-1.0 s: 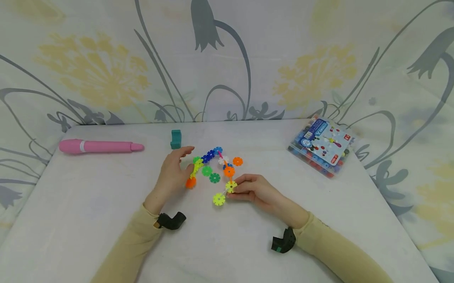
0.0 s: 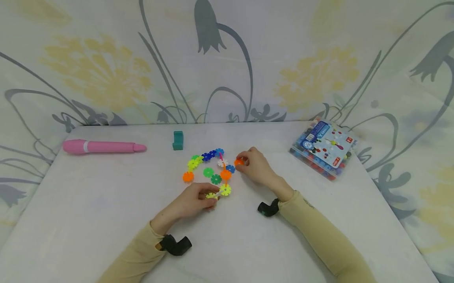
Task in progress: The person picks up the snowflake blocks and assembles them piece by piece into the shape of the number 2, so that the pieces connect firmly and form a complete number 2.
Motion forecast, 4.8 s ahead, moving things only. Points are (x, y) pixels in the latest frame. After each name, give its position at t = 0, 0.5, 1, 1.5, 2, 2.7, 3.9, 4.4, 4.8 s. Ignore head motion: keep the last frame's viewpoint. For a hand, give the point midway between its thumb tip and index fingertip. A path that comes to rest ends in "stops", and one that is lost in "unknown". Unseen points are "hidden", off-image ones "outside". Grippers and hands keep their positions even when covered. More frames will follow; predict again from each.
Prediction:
orange snowflake block: (239, 164) (240, 170) (227, 194) (226, 194) (226, 197) stops
right hand: (239, 163) (242, 170) (231, 194) (230, 195) (230, 197) (228, 197) (233, 169) (234, 170) (238, 169)

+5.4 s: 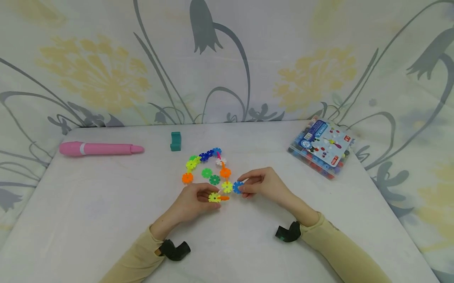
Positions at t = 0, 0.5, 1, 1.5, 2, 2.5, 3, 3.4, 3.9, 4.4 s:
multicolored snowflake block chain: (226, 173) (225, 173) (225, 173) (226, 173) (226, 173) (224, 167) (217, 159) (215, 158) (215, 159) (220, 163)
orange snowflake block: (224, 198) (224, 198) (224, 198) (225, 197) (226, 198) (224, 193) (219, 185) (217, 184) (216, 185) (220, 190)
blue snowflake block: (238, 188) (236, 197) (235, 200) (233, 199) (234, 198) (233, 193) (228, 185) (225, 184) (225, 185) (230, 189)
light green snowflake block: hidden hidden hidden hidden hidden hidden hidden (195, 160) (208, 165) (236, 178)
left hand: (222, 198) (222, 198) (222, 198) (223, 197) (225, 197) (223, 194) (217, 187) (214, 185) (215, 186) (219, 190)
right hand: (241, 185) (238, 193) (237, 195) (236, 195) (240, 189) (238, 183) (228, 171) (208, 168) (218, 172) (244, 184)

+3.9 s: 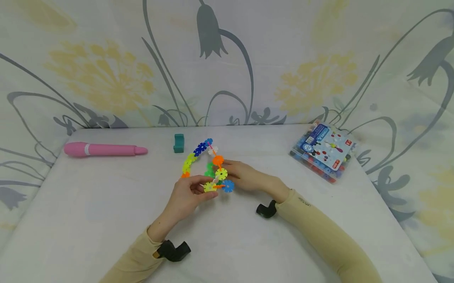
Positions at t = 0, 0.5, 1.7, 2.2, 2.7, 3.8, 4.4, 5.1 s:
multicolored snowflake block chain: (219, 161) (223, 165) (229, 172) stops
orange snowflake block: (219, 186) (223, 191) (228, 198) (228, 197) (228, 198) (225, 197) stops
blue snowflake block: (228, 186) (232, 191) (236, 199) stops
light green snowflake block: (211, 167) (238, 180) (248, 189) (247, 199) (245, 198) stops
left hand: (218, 187) (222, 192) (226, 198) stops
right hand: (220, 173) (246, 187) (250, 188) (251, 199) (249, 200) (247, 200) stops

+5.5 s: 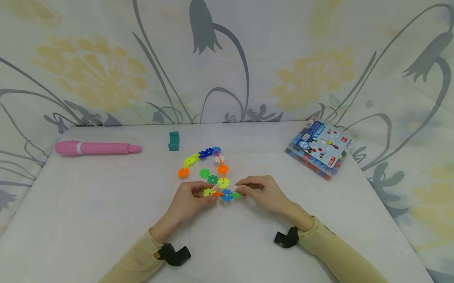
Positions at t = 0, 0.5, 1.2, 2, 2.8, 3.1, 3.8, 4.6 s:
light green snowflake block: (204, 174) (204, 174) (233, 182) (248, 185) (245, 197) stops
right hand: (240, 189) (225, 183) (242, 189) (245, 187) (246, 193) stops

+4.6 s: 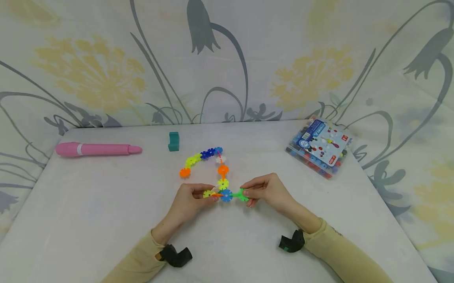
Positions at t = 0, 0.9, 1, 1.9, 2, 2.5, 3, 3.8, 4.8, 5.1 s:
multicolored snowflake block chain: (223, 171) (219, 168) (219, 167) (223, 174) (224, 175) (225, 178) (224, 179) (226, 180) (240, 180) (230, 178)
orange snowflake block: (217, 195) (210, 192) (209, 192) (217, 200) (219, 201) (221, 204) (221, 204) (221, 206) (235, 208) (225, 204)
blue snowflake block: (226, 196) (219, 195) (218, 195) (227, 200) (228, 202) (231, 205) (230, 204) (231, 207) (245, 210) (234, 205)
light green snowflake block: (236, 195) (229, 196) (228, 196) (236, 201) (238, 203) (240, 205) (239, 204) (239, 206) (255, 211) (244, 207)
light green snowflake block: (243, 195) (236, 197) (236, 197) (244, 202) (246, 203) (248, 205) (247, 204) (247, 205) (264, 212) (252, 208)
dark green snowflake block: (221, 189) (221, 189) (220, 189) (248, 191) (252, 192) (259, 202) (257, 202) (256, 203) (255, 206) (260, 202)
left hand: (218, 194) (211, 190) (210, 190) (218, 198) (220, 200) (221, 204) (221, 203) (223, 205) (232, 206) (226, 203)
right hand: (244, 191) (229, 184) (226, 184) (252, 189) (256, 192) (263, 202) (261, 204) (260, 205) (255, 207) (264, 203)

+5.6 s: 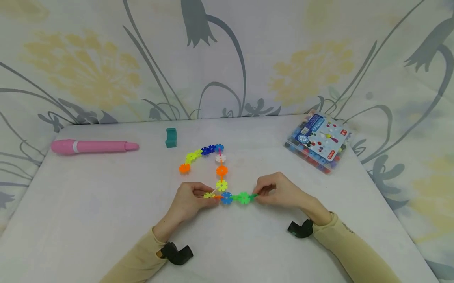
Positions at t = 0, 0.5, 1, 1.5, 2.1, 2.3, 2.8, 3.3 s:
left hand: (219, 196) (220, 198) (221, 197) (245, 201) (246, 202) (244, 201) (192, 172) unknown

